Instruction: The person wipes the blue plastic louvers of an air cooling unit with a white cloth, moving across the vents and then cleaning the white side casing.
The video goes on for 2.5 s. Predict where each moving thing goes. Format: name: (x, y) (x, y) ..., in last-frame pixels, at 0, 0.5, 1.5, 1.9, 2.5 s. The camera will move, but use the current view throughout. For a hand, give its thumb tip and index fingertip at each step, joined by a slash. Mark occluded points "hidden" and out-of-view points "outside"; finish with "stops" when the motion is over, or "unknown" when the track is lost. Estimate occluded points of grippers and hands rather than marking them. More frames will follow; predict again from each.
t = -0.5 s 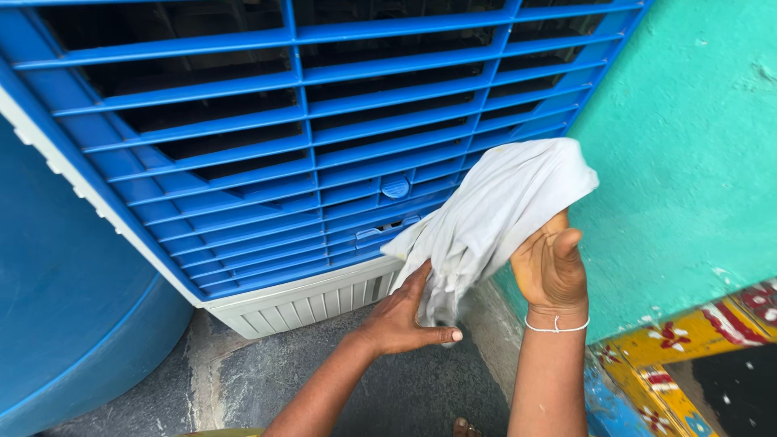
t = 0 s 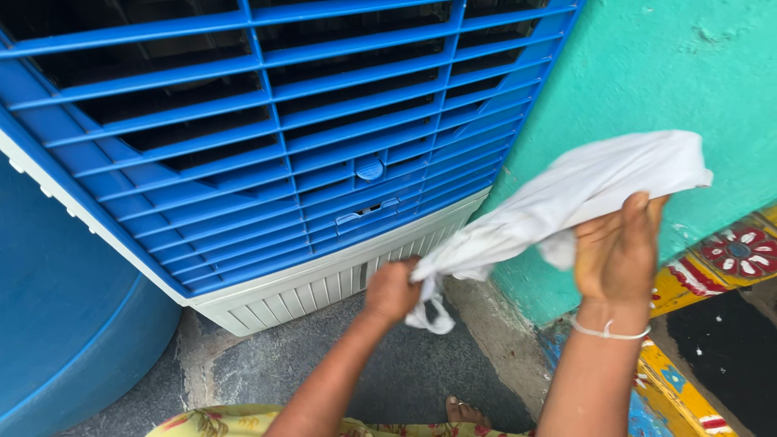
white cloth: (556, 204) (460, 250) (317, 263) (330, 252) (415, 280)
left hand: (423, 281)/(427, 260) (367, 234)/(371, 220) (293, 183)/(309, 174) (306, 191)/(316, 174) (375, 243)/(378, 221)
right hand: (639, 204)/(648, 148) (561, 196)/(569, 184) (375, 331)/(377, 325) (343, 341)/(344, 339) (481, 207)/(474, 199)

